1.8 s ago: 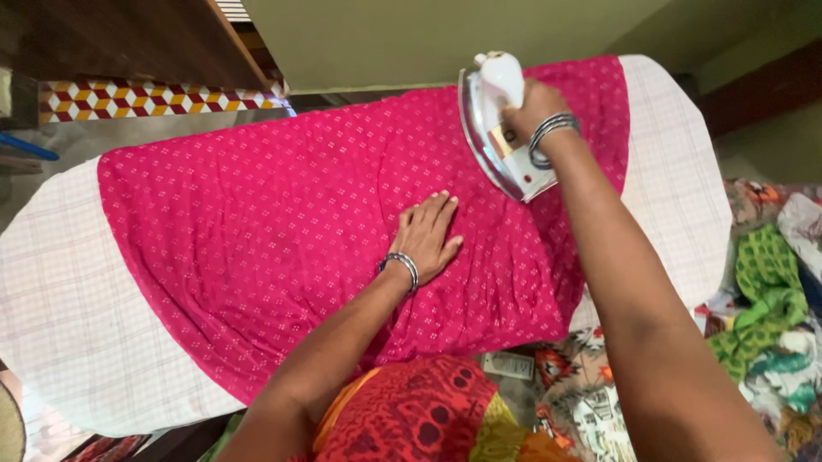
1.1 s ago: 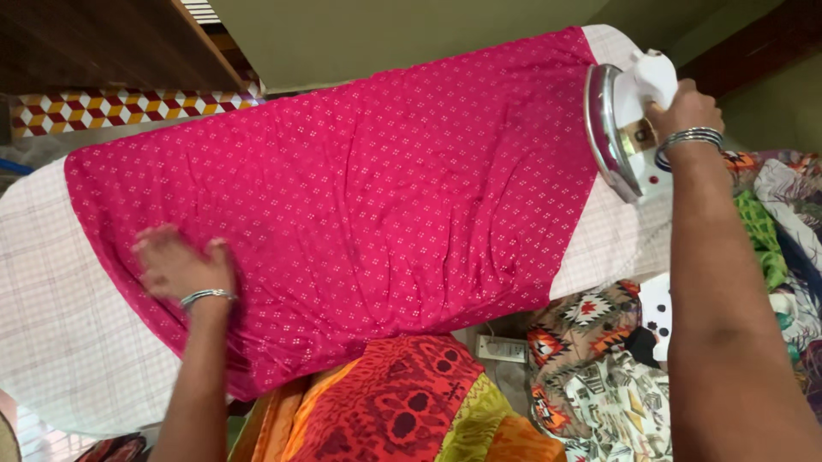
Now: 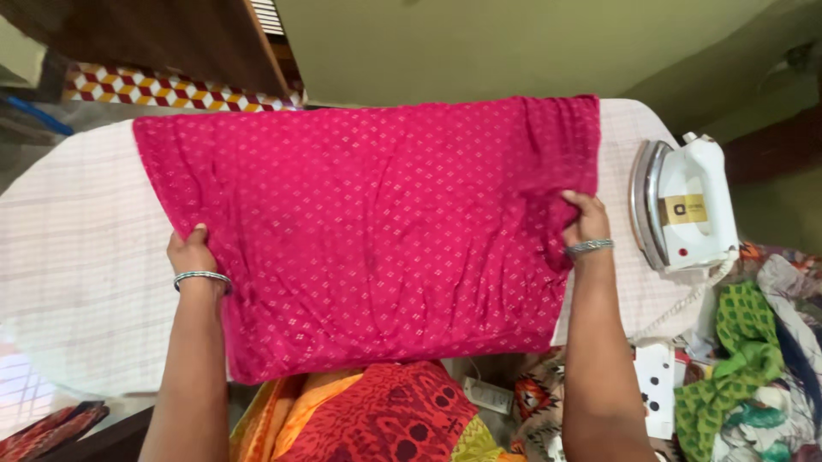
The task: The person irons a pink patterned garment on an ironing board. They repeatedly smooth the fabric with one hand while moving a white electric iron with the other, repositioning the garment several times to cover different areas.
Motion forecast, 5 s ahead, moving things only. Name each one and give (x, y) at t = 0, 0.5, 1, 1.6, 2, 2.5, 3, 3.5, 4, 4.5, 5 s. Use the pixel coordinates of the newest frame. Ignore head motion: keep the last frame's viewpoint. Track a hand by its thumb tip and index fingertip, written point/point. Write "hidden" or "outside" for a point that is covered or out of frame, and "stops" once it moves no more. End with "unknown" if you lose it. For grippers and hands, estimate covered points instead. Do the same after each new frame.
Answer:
white electric iron: (685, 208) (685, 208) (685, 208) (685, 208) (700, 162) (702, 223) (622, 337) (717, 281) (627, 309) (558, 267) (613, 139)
pink patterned garment: (383, 234) (381, 226) (390, 226) (389, 200) (403, 231) stops
left hand: (201, 220)/(198, 210) (177, 231)/(176, 199) (216, 380)/(220, 368) (212, 294)/(226, 295) (433, 237)/(437, 201) (455, 250)/(457, 208) (466, 259)/(473, 217) (400, 281)/(391, 237) (400, 273)/(384, 234) (444, 314)/(448, 270) (434, 322)/(440, 281)
right hand: (561, 190)/(560, 183) (648, 229)/(662, 194) (620, 326)/(634, 313) (635, 231)/(647, 227) (718, 166)/(757, 164) (700, 247)/(711, 243) (609, 338)/(637, 334) (702, 257)/(735, 258) (607, 289)/(629, 293) (565, 247)/(597, 254) (626, 119)/(651, 122)

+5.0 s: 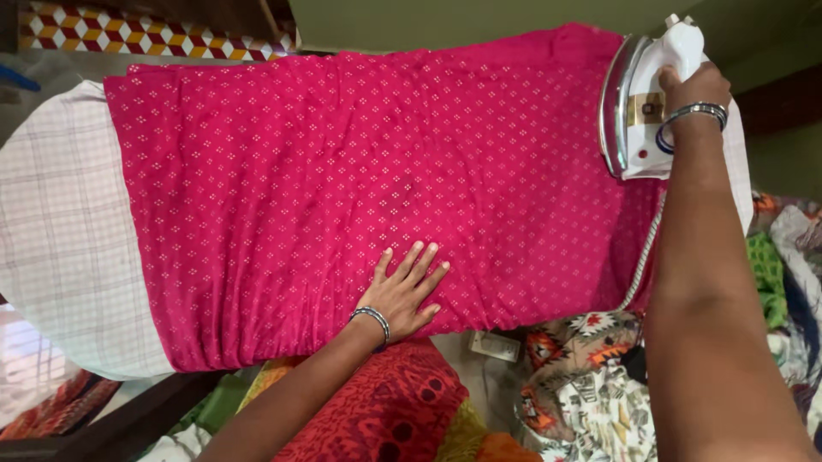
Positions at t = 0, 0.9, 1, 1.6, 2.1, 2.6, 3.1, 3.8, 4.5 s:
white electric iron: (647, 103) (494, 306) (489, 316) (542, 113) (535, 93) (454, 291) (562, 242) (666, 115) (413, 144)
left hand: (438, 306)/(445, 262) (398, 291)/(395, 244) (391, 295)/(382, 248) (383, 314)/(380, 267) (384, 314)/(384, 270) (382, 307)/(384, 274) (434, 293)/(436, 250) (422, 286)/(424, 242) (337, 263)/(319, 220)
right hand: (661, 73)/(691, 76) (495, 317)/(520, 302) (495, 330)/(522, 312) (558, 105)/(581, 86) (543, 68)/(568, 60) (461, 305)/(481, 285) (574, 240)/(607, 233) (677, 97)/(692, 89) (398, 132)/(414, 135)

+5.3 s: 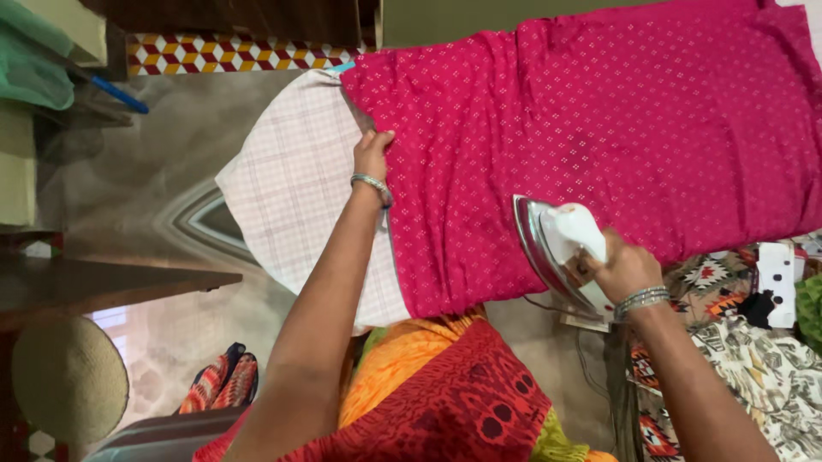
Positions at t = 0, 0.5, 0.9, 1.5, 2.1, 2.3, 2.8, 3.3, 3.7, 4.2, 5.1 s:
white electric iron: (563, 253) (590, 91) (571, 75) (446, 247) (630, 214) (664, 211) (519, 240) (367, 142) (377, 68) (331, 88) (295, 198)
pink patterned garment: (578, 148) (568, 148) (560, 155) (538, 131) (536, 169) (536, 180) (513, 168) (475, 127) (442, 116) (463, 93) (481, 125)
left hand: (391, 129)/(392, 132) (349, 90)/(353, 79) (305, 110)/(303, 98) (366, 263)/(364, 264) (330, 280)/(326, 278) (316, 283)/(312, 285) (291, 271)/(286, 284) (267, 205)/(282, 201) (274, 114)/(278, 112) (247, 127)/(247, 123) (365, 282)/(364, 280)
right hand: (584, 256)/(597, 239) (605, 82)/(620, 72) (575, 69)/(583, 63) (458, 258)/(467, 226) (647, 208)/(658, 189) (683, 210)/(693, 193) (538, 243)/(537, 210) (363, 131)/(380, 105) (370, 55)/(388, 45) (324, 73)/(352, 68) (287, 195)/(294, 179)

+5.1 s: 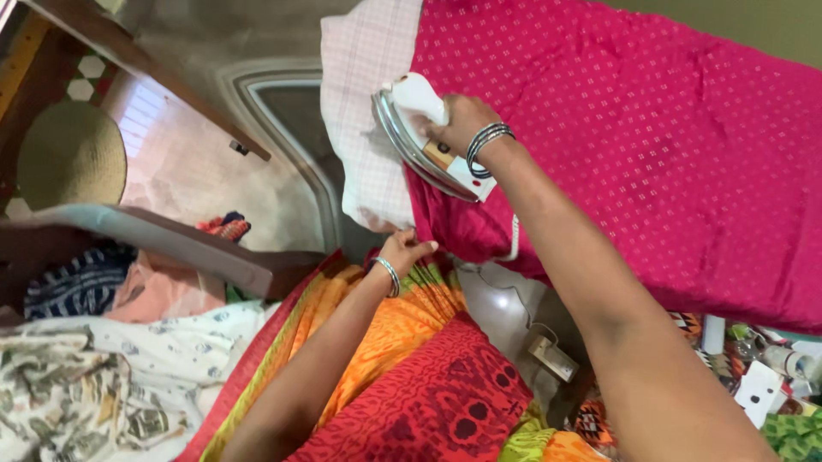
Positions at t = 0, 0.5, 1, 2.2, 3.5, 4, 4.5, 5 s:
white electric iron: (428, 139) (489, 204) (549, 265) (384, 220) (536, 228) (446, 196) (683, 273) outside
pink patterned garment: (636, 160) (575, 181) (554, 183) (566, 180) (615, 156) (620, 151) (649, 179) (674, 167)
left hand: (432, 246)/(430, 244) (337, 230)/(331, 234) (333, 219)/(325, 225) (322, 215)/(338, 230) (367, 92)/(364, 97) (365, 119)/(362, 119) (388, 126)/(388, 117) (578, 212)/(582, 176)
right hand: (425, 132)/(435, 121) (495, 193)/(515, 185) (557, 266)/(571, 248) (390, 224)/(409, 204) (547, 246)/(562, 219) (459, 195)/(477, 175) (705, 265)/(734, 269) outside

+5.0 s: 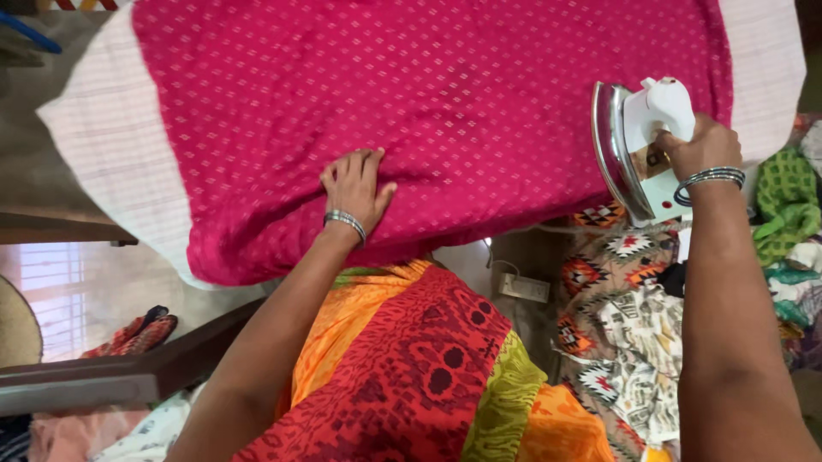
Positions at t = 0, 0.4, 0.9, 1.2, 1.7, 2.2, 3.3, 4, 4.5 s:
white electric iron: (642, 150) (662, 144) (485, 225) (393, 233) (565, 212) (706, 165) (622, 49) (594, 35) (658, 33)
pink patterned garment: (437, 109) (419, 122) (391, 126) (393, 126) (399, 133) (392, 125) (404, 102) stops
left hand: (392, 186)/(376, 152) (332, 139)/(329, 135) (284, 139)/(279, 137) (286, 139)/(278, 134) (352, 135)/(339, 116) (501, 93)/(502, 91) (460, 166)/(460, 124) (467, 175)/(467, 134) (368, 140)/(342, 105)
right hand: (661, 139)/(681, 128) (672, 135)/(692, 120) (501, 236)/(509, 199) (388, 253)/(411, 221) (582, 222)/(603, 193) (717, 165)/(744, 153) (629, 29)/(654, 19) (595, 21)/(618, 15) (668, 13)/outside

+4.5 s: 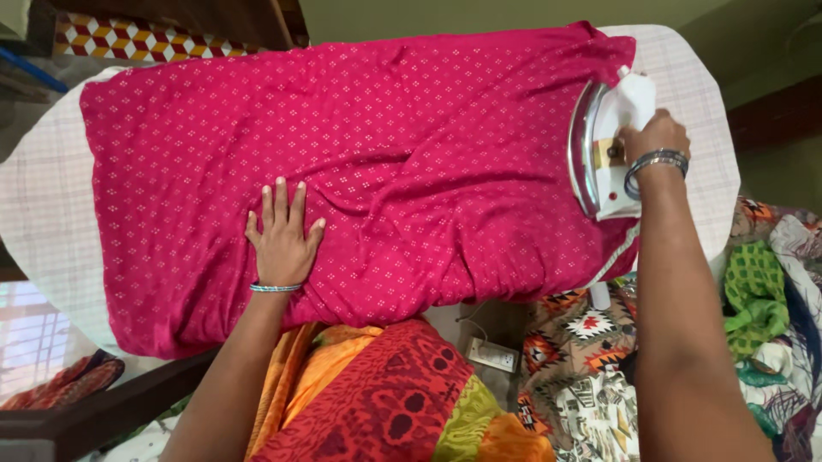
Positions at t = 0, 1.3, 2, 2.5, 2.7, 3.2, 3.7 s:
white electric iron: (613, 146) (671, 150) stops
pink patterned garment: (360, 186) (360, 186) (314, 190) (259, 211) (313, 186) (303, 209) (315, 198)
left hand: (322, 220)/(299, 185) (335, 219)/(314, 184) (399, 306)/(393, 273) (274, 346)/(260, 335) (244, 363)/(225, 353) (194, 332)/(129, 316) (187, 368)/(180, 345)
right hand: (622, 131)/(653, 123) (658, 169)/(684, 159) (403, 250)/(403, 239) (242, 168)/(249, 137) unknown

